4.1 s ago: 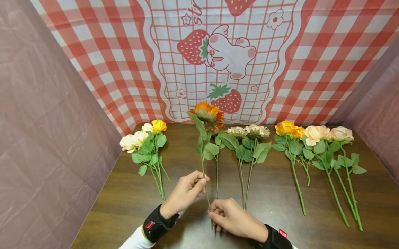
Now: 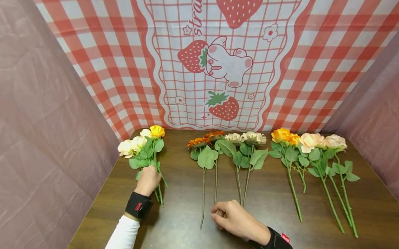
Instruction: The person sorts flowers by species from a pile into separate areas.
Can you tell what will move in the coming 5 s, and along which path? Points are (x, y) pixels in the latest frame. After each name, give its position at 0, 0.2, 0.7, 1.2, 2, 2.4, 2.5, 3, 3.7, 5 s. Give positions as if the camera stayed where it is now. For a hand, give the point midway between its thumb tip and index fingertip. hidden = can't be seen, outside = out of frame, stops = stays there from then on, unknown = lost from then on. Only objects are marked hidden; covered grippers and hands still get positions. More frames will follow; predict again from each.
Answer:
yellow-orange rose: (155, 156) (155, 155) (174, 146) (207, 152) (275, 148) (303, 159) (301, 161) stops
left hand: (161, 176) (161, 175) (182, 173) (218, 195) (208, 195) (199, 196) (198, 196) (193, 195) (155, 187) (152, 190)
right hand: (214, 214) (214, 213) (211, 202) (214, 201) (270, 189) (302, 189) (303, 190) (305, 197) (284, 187) (255, 197)

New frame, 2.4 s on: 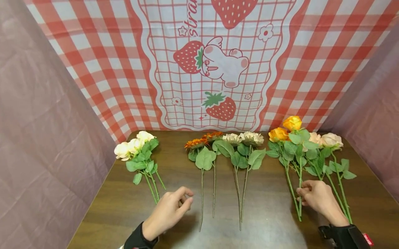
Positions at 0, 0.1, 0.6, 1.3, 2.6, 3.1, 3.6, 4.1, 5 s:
peach rose: (137, 169) (137, 169) (137, 169) (137, 169) (140, 170) (140, 165) (141, 159) (146, 153) (199, 160)
left hand: (198, 198) (197, 198) (192, 197) (153, 189) (149, 193) (151, 189) (151, 184) (157, 181) (208, 200)
right hand: (300, 188) (301, 189) (303, 196) (282, 187) (253, 197) (249, 199) (246, 199) (241, 198) (216, 195)

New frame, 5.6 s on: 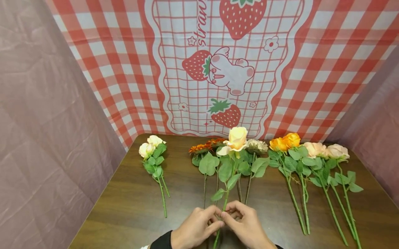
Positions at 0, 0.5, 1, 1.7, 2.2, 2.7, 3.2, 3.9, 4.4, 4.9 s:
peach rose: (229, 178) (253, 175) (290, 167) (325, 170) (339, 175) stops
left hand: (228, 221) (225, 225) (222, 223) (220, 225) (219, 226) (217, 227) (210, 219) (164, 186) (163, 188) (163, 184)
right hand: (225, 211) (249, 205) (284, 194) (327, 195) (344, 199) (348, 203) (346, 195) (281, 183) (254, 194) (248, 197)

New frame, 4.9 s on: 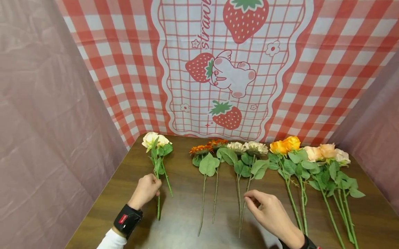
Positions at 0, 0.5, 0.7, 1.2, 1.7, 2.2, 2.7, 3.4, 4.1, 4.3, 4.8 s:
cream-peach rose: (156, 169) (168, 161) (177, 161) (198, 169) (202, 178) (219, 176) (264, 161) (330, 172) (328, 178) stops
left hand: (163, 183) (176, 179) (186, 182) (208, 198) (212, 202) (208, 201) (209, 202) (208, 203) (205, 203) (204, 203) (183, 191)
right hand: (246, 198) (235, 198) (225, 200) (207, 203) (213, 205) (228, 204) (268, 190) (333, 196) unknown

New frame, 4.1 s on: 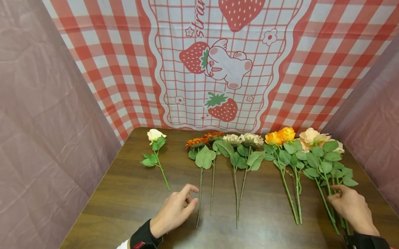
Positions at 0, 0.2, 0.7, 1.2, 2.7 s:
small cream rosebud: (156, 154) (156, 154) (156, 154) (156, 155) (178, 141)
left hand: (202, 196) (201, 196) (180, 184) (169, 179) (182, 178)

